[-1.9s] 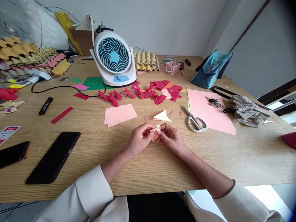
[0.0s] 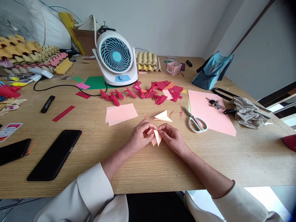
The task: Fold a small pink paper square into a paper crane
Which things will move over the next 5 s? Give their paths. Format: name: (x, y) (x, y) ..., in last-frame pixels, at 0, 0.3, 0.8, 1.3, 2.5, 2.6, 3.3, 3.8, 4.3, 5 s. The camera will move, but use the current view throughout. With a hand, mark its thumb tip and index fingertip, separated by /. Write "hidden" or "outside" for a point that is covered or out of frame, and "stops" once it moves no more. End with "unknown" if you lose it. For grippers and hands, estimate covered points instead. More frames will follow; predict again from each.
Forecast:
left hand: (152, 134)/(156, 130) (154, 129)/(152, 132) (157, 131)/(153, 135) (157, 131)/(153, 134) (160, 131)/(152, 134) (161, 132)/(153, 135) (161, 131)/(156, 134) (161, 131)/(157, 134) (161, 133)/(157, 134) (153, 139)/(156, 120)
right hand: (158, 130)/(158, 132) (159, 129)/(159, 134) (156, 134)/(160, 137) (156, 133)/(159, 136) (156, 133)/(160, 134) (156, 133)/(158, 134) (158, 131)/(160, 133) stops

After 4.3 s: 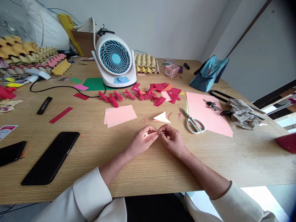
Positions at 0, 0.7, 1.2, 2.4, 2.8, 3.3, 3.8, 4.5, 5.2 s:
left hand: (160, 134)/(156, 135) (152, 141)/(155, 121) (151, 136)/(155, 132) (151, 136)/(153, 138) (149, 133)/(153, 134) (154, 135)/(156, 136) (154, 134)/(156, 137) (156, 138)/(155, 139) (152, 138)/(151, 143)

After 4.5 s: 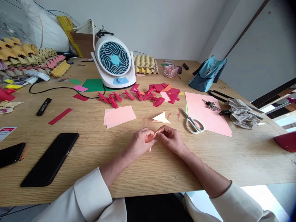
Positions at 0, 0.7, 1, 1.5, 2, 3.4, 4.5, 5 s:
small folded pink origami paper: (153, 136) (152, 138) (152, 138) (152, 135) (151, 137) (156, 144) (155, 139) (154, 137)
left hand: (155, 139)/(155, 139) (151, 138)/(150, 143) (153, 138)/(151, 143) (155, 133)/(157, 135) (156, 133)/(155, 132) (154, 136)/(155, 139) (154, 136)/(155, 137) (154, 135)/(155, 137)

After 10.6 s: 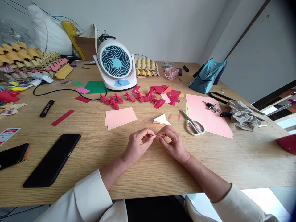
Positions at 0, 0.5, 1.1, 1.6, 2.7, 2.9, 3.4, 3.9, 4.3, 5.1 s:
small folded pink origami paper: (157, 136) (155, 135) (156, 138) (156, 133) (158, 131) stops
left hand: (154, 136)/(154, 138) (152, 135)/(153, 137) (152, 136)/(154, 139) (152, 132)/(150, 136) (157, 136)/(155, 139) (158, 135)/(156, 139) (159, 138)/(155, 141) (158, 137)/(157, 140) (160, 140)/(156, 141) (156, 139)/(151, 142)
right hand: (159, 136)/(158, 138) (160, 135)/(160, 137) (159, 137)/(157, 139) (161, 133)/(164, 136) (161, 131)/(165, 126) (161, 131)/(165, 126) (160, 132)/(162, 126) (162, 131)/(165, 124) (159, 132)/(161, 129) (160, 132)/(162, 134)

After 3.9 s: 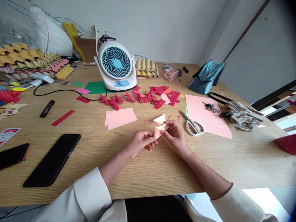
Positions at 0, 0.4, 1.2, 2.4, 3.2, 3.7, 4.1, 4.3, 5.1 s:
left hand: (158, 138)/(157, 140) (159, 140)/(156, 141) (156, 139)/(151, 142) (154, 138)/(149, 141) (158, 137)/(151, 140) (153, 133)/(154, 134) (150, 129)/(153, 131) (150, 129)/(154, 131) (153, 131)/(154, 131)
right hand: (162, 131)/(165, 124) (159, 132)/(161, 129) (160, 132)/(162, 134) (158, 135)/(157, 134) (159, 133)/(157, 136) (160, 131)/(161, 137) (161, 130)/(160, 136) (162, 129)/(162, 137) (162, 129)/(160, 135)

